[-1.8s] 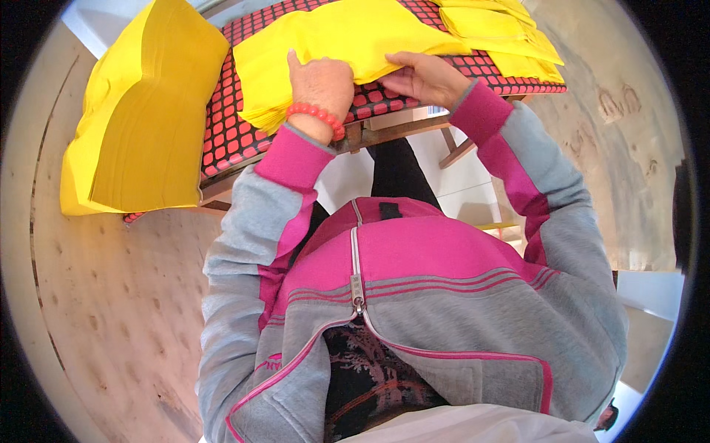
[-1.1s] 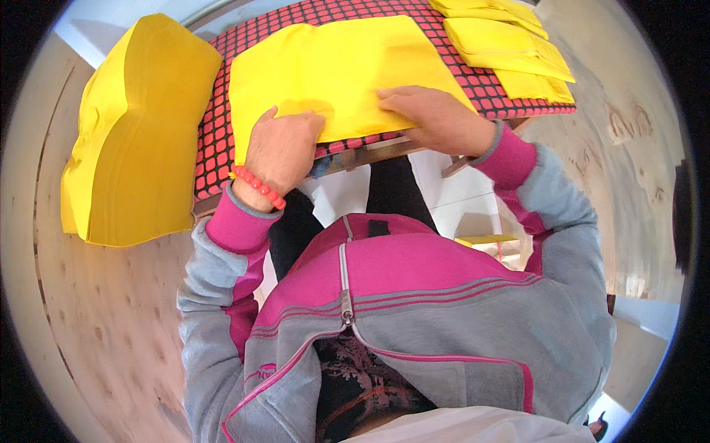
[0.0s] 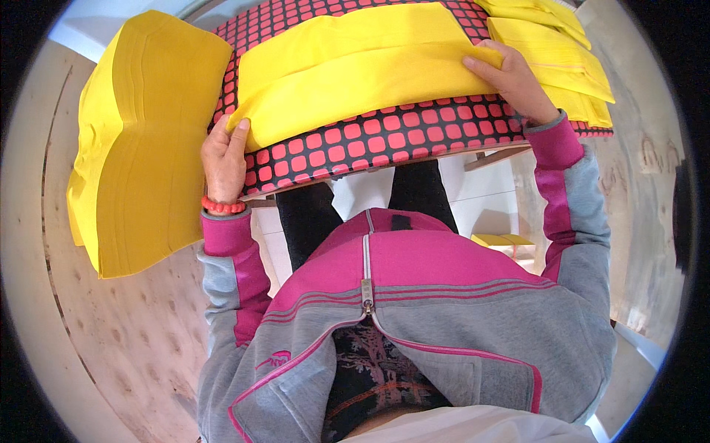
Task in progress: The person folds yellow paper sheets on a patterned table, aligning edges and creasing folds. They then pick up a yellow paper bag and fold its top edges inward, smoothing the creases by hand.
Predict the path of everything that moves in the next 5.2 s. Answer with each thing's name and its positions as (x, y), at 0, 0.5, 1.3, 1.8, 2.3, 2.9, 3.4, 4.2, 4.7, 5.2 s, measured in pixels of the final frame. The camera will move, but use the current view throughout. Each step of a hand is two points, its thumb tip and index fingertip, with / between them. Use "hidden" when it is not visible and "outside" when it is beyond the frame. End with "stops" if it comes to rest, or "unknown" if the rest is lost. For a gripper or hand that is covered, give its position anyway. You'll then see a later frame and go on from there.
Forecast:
left hand: (243, 120)/(250, 113) (245, 116)/(244, 114) (246, 118)/(238, 107) (247, 118)/(236, 105) (382, 121)/(375, 75) (403, 128)/(383, 73) (388, 126)/(376, 75) (342, 133)/(321, 83) (297, 136)/(265, 96) (363, 164)/(332, 105)
right hand: (468, 59)/(470, 51) (464, 50)/(473, 48) (466, 52)/(471, 38) (465, 55)/(472, 48) (465, 52)/(473, 44) (468, 53)/(474, 46) (416, 82)/(420, 43) (410, 128)/(428, 76) (452, 109)/(474, 71) (407, 127)/(405, 85)

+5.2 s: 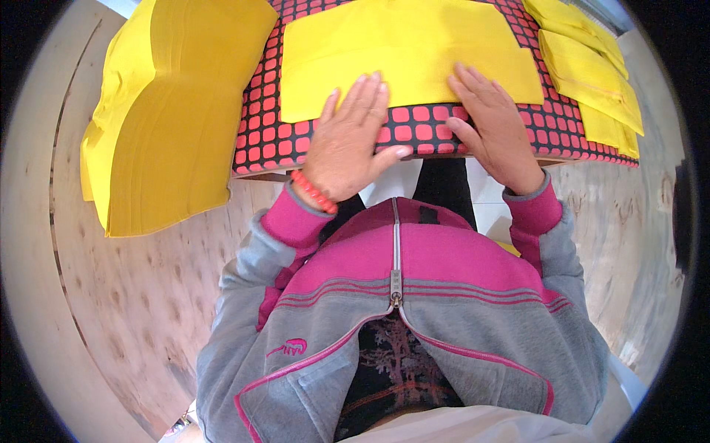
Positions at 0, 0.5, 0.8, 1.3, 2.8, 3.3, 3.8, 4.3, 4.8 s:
yellow paper bag: (408, 53) (419, 56) (423, 53) (417, 44) (430, 131) (432, 87) (433, 88) (435, 85) (430, 74)
left hand: (404, 151)/(381, 86) (389, 127)/(379, 73) (381, 129)/(383, 84) (354, 88)/(383, 63) (359, 156)/(383, 137) (337, 53)/(354, 32) (345, 134)/(362, 100) (322, 129)/(339, 110) (317, 109)/(315, 108)
right hand: (452, 120)/(456, 79) (455, 112)/(469, 79) (463, 125)/(474, 87) (485, 102)/(486, 63) (484, 144)/(486, 112) (405, 142)/(405, 132) (391, 136)/(393, 126) (503, 139)/(499, 125) (526, 114)/(528, 94)

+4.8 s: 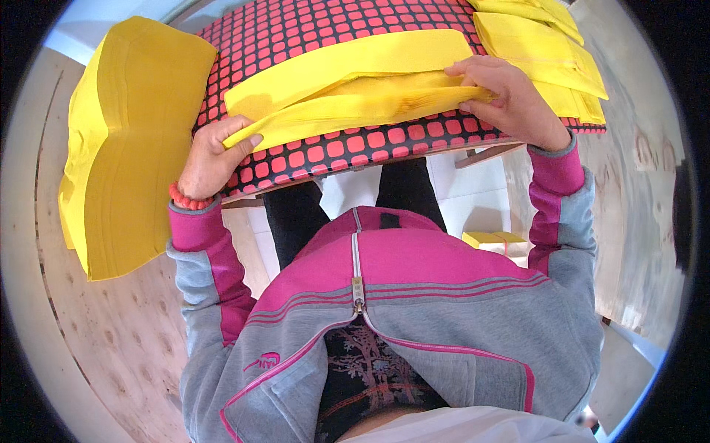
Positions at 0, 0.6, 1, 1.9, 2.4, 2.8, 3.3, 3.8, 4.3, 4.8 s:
yellow paper bag: (357, 84) (351, 77) (349, 75) (342, 85) (340, 84) (338, 87) (343, 86) (356, 79) stops
left hand: (258, 138)/(256, 137) (243, 121)/(252, 108) (237, 117)/(239, 105) (236, 121)/(219, 93) (324, 123)/(324, 79) (407, 125)/(387, 68) (399, 120)/(377, 65) (388, 121)/(366, 65) (391, 122)/(370, 69) (383, 105)/(370, 68)
right hand: (466, 103)/(465, 83) (461, 73)/(459, 62) (457, 56)/(462, 49) (449, 53)/(457, 39) (447, 50)/(459, 44) (454, 42)/(457, 39) (459, 49)/(464, 30) (470, 67)/(477, 36) (453, 72)/(459, 44) (405, 111)/(411, 97)

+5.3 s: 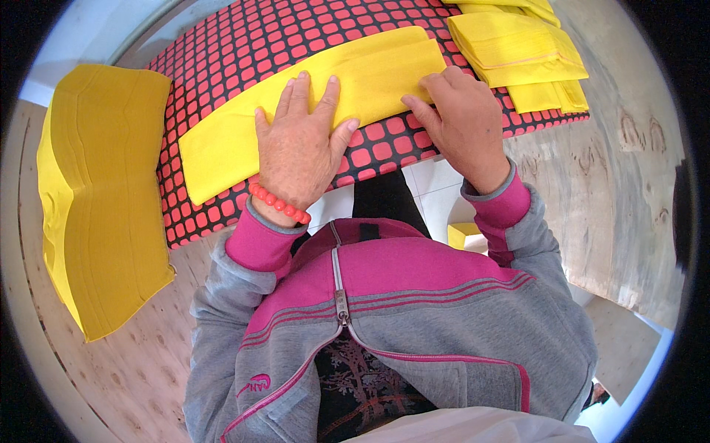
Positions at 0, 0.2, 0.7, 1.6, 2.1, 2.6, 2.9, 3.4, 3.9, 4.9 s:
yellow paper bag: (319, 96) (319, 96) (318, 97) (319, 97) (318, 98) (318, 98) (318, 97) (305, 105) stops
left hand: (350, 124)/(331, 81) (350, 124)/(332, 81) (349, 122)/(331, 83) (345, 119)/(330, 82) (345, 120)/(330, 83) (349, 120)/(332, 82) (348, 119)/(332, 82) (353, 119)/(336, 80) (311, 166)/(286, 155) (335, 115)/(326, 66)
right hand: (413, 103)/(429, 89) (399, 104)/(418, 88) (380, 116)/(400, 101) (418, 102)/(439, 94) (387, 120)/(384, 98) (391, 109)/(400, 93) (409, 105)/(424, 95) (355, 83)/(345, 62) (348, 111)/(339, 65) (347, 117)/(339, 67)

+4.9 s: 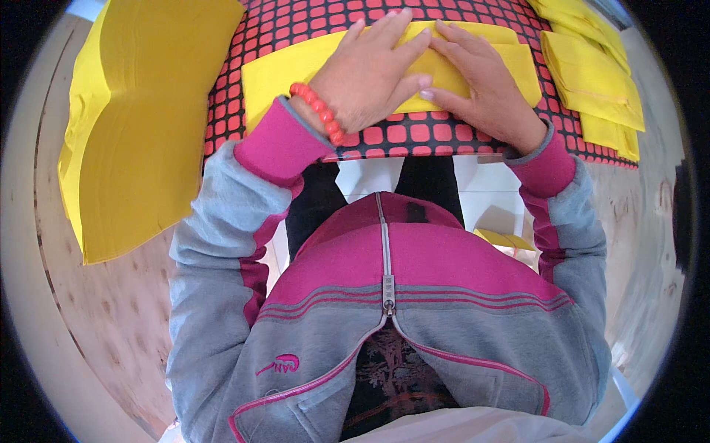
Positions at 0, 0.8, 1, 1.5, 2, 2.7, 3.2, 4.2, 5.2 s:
yellow paper bag: (388, 69) (408, 66) (408, 66) (407, 66) (399, 68) (399, 68) (374, 68) (375, 73) (372, 75)
left hand: (423, 84)/(424, 34) (406, 85)/(385, 41) stops
right hand: (430, 90)/(434, 40) (499, 94)/(513, 90) (516, 93)/(528, 97) (470, 117)/(474, 98) (513, 107)/(525, 105) (440, 57)/(439, 30) (484, 50)/(482, 24) stops

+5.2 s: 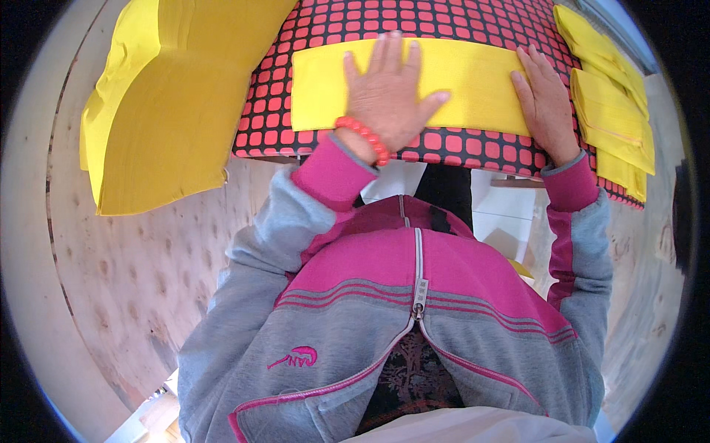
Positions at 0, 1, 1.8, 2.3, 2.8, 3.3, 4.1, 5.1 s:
yellow paper bag: (413, 83) (443, 82) (434, 83) (423, 81) (431, 95) (428, 149) outside (449, 125)
left hand: (441, 93)/(410, 42) (366, 90)/(334, 49) (469, 94)/(444, 38) (372, 92)/(340, 47) (389, 190)/(409, 171) (402, 146)/(428, 134) (405, 22)/(413, 1) (441, 152)/(457, 145)
right hand: (517, 76)/(523, 50) (437, 78)/(447, 47) (453, 70)/(452, 41) (503, 72)/(507, 46) (522, 92)/(541, 90) (501, 143)/(478, 161) outside (560, 148)/(497, 153)

